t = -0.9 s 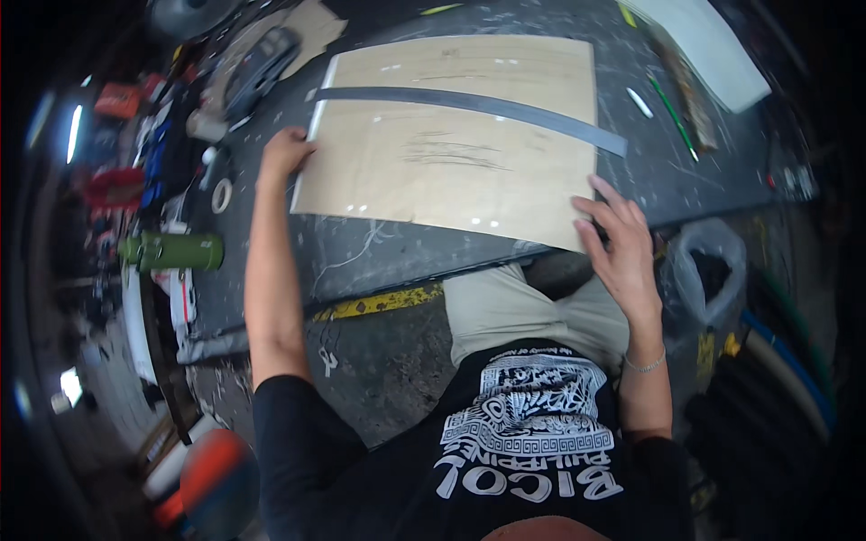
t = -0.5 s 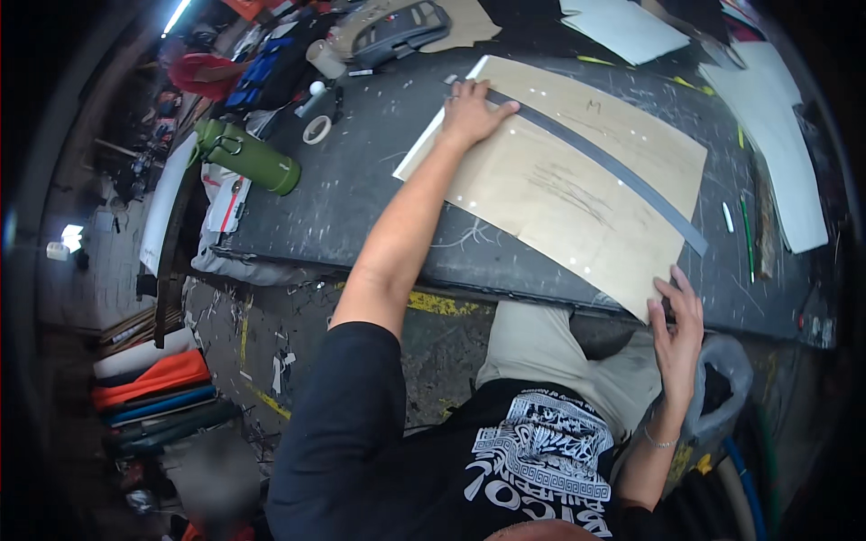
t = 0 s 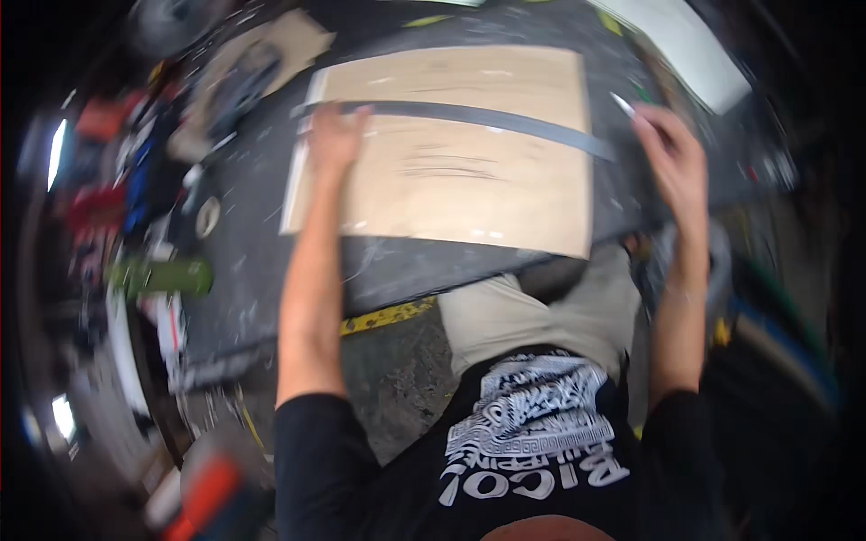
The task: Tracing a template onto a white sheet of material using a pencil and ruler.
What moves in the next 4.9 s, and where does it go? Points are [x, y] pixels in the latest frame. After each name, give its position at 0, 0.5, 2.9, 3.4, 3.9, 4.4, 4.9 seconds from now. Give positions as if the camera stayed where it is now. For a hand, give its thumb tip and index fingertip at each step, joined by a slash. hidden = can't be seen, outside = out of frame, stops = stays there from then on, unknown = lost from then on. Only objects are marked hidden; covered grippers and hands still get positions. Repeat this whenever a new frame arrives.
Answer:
white chalk stick: [622, 104] [622, 104] [622, 104] [622, 104] [628, 108] [508, 65] [510, 65]
right hand: [650, 125]/[647, 118] [638, 115]/[645, 102] [619, 117]/[579, 88] [714, 92]/[707, 73] [641, 124]/[642, 113] [516, 65]/[507, 57] [510, 67]/[512, 65]

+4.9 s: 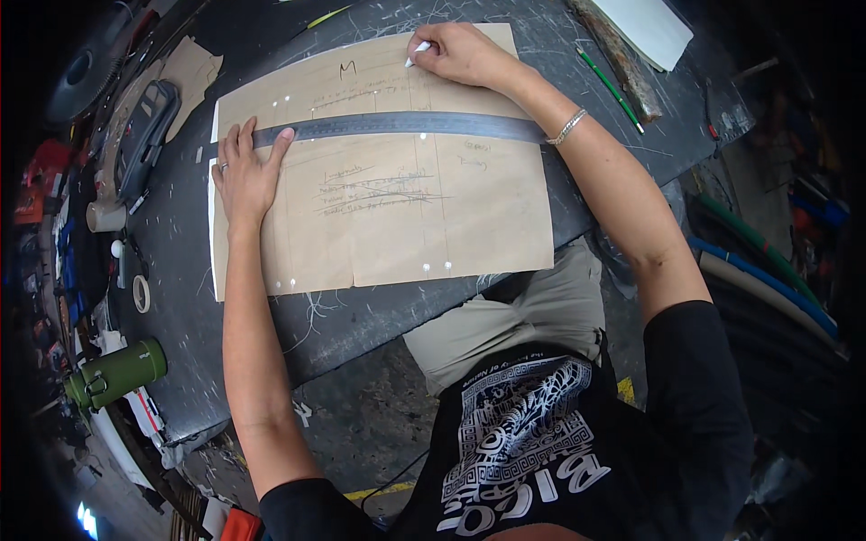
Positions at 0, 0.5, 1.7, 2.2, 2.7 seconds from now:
white chalk stick: [418, 53] [420, 46] hidden [443, 252] [448, 246]
right hand: [418, 55]/[420, 51] [420, 52]/[425, 50] [469, 56]/[450, 40] [453, 260]/[446, 248] [454, 255]/[457, 246]

